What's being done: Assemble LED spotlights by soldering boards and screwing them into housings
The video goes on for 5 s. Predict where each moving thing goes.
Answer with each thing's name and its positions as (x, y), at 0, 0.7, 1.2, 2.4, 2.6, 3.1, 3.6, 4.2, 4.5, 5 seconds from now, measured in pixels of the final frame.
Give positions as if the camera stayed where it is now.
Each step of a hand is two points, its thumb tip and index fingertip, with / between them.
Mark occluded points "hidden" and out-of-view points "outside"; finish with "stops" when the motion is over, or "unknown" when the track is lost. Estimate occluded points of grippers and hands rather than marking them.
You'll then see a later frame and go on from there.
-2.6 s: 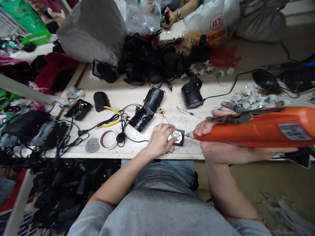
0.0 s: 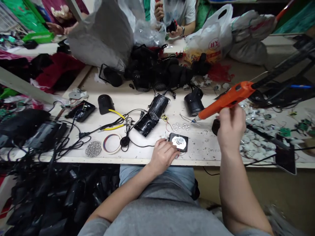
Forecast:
orange electric screwdriver: (225, 111) (239, 98) stops
white LED board with motor: (179, 142) (179, 143) (175, 142) (177, 145) (174, 144) (173, 144) (172, 146) (172, 145) stops
left hand: (179, 152)/(178, 152) (167, 143)/(166, 145) (165, 149)/(162, 150) (177, 167)/(173, 165) (175, 162)/(169, 161) (174, 161)/(168, 159) (173, 164)/(168, 162) (173, 164)/(169, 162) (174, 163)/(169, 162) (179, 175)/(175, 172)

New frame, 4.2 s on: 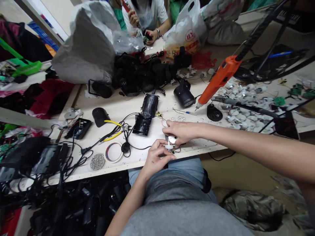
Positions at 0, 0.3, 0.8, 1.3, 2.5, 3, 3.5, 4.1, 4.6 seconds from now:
orange electric screwdriver: (219, 81) (219, 81) (219, 81) (219, 81) (219, 81) (219, 81) (227, 83) (229, 127) hidden
left hand: (176, 157)/(172, 157) (176, 156)/(172, 156) (183, 166)/(179, 165) (180, 159)/(176, 159) (174, 150)/(173, 151) (172, 149)/(171, 150) (173, 148)/(167, 149) (178, 154)/(172, 153) (178, 147)/(173, 148)
right hand: (178, 145)/(170, 138) (178, 145)/(169, 136) (176, 141)/(169, 135) (175, 136)/(172, 140) (167, 134)/(178, 137) (188, 123)/(193, 124) (190, 105)/(185, 98) (196, 134)/(199, 123) unknown

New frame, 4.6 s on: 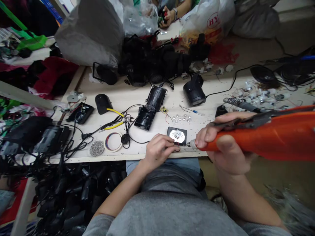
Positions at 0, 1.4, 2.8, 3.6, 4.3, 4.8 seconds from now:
orange electric screwdriver: hidden (243, 116) (240, 130) (217, 119) (199, 118) (241, 130)
left hand: (179, 147)/(175, 147) (177, 135)/(171, 139) (176, 136)/(171, 138) (180, 141)/(178, 130) (178, 137)/(177, 133) (179, 138)/(181, 130)

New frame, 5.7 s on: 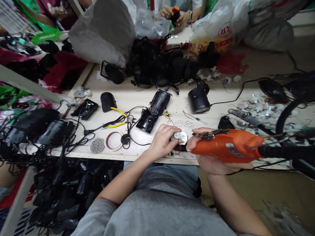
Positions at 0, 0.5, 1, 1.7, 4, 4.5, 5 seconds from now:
orange electric screwdriver: (226, 146) (226, 141) (222, 141) (248, 106) hidden hidden hidden
white LED board with motor: (181, 137) (161, 135) (162, 137) (162, 140) (178, 143) stops
small yellow circuit board with cord: (171, 153) (158, 150) (159, 152) (154, 154) hidden (170, 157) (170, 157)
left hand: (181, 139)/(182, 132) (161, 136)/(161, 130) (162, 138)/(162, 132) (152, 149)/(163, 132) (183, 163)/(180, 163) (169, 162)/(162, 151) (130, 141)/(125, 134)
right hand: (249, 164)/(197, 131) (252, 166)/(197, 130) (253, 161)/(196, 128) (287, 114)/(218, 102) unknown

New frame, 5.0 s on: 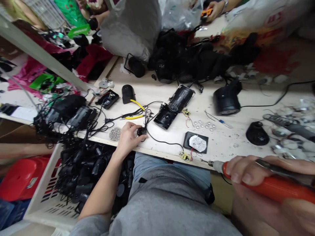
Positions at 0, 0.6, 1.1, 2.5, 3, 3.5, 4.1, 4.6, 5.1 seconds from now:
orange electric screwdriver: hidden outside outside (281, 156) (281, 155) (294, 125) (306, 97) outside outside
round black lens disc: (142, 132) (203, 144) (202, 144) (200, 144) (200, 144) (201, 143) (204, 143) stops
left hand: (146, 134)/(142, 126) (206, 150)/(207, 138) (205, 149)/(206, 138) (202, 154)/(204, 135) (201, 149)/(201, 139) (203, 151)/(202, 139) (196, 150)/(195, 133) (166, 129)/(159, 117) (172, 128)/(162, 117)

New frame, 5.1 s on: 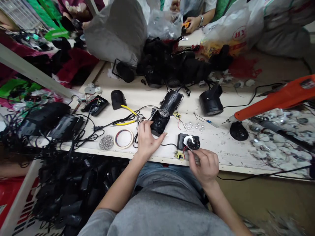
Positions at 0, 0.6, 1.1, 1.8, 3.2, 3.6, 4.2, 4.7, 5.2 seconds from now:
black open half-shell housing: (159, 123) (161, 129) stops
soldering iron: (281, 131) (281, 131) (281, 131) (281, 131) (281, 131) (281, 131) (314, 175) (261, 167) (253, 164)
left hand: (165, 132)/(154, 122) (185, 146)/(193, 142) (181, 143)/(189, 138) (194, 159)/(195, 156) (195, 156)/(196, 158) (193, 156)/(195, 159) (189, 156)/(192, 158) (188, 154)/(190, 155) (187, 153)/(189, 154)
right hand: (191, 150)/(192, 151) (198, 153)/(193, 154) (193, 156)/(193, 155) (194, 157)/(193, 156) (203, 158)/(199, 158) (228, 154)/(225, 154) (297, 151)/(291, 141) (254, 149)/(250, 143) (247, 148)/(244, 144)

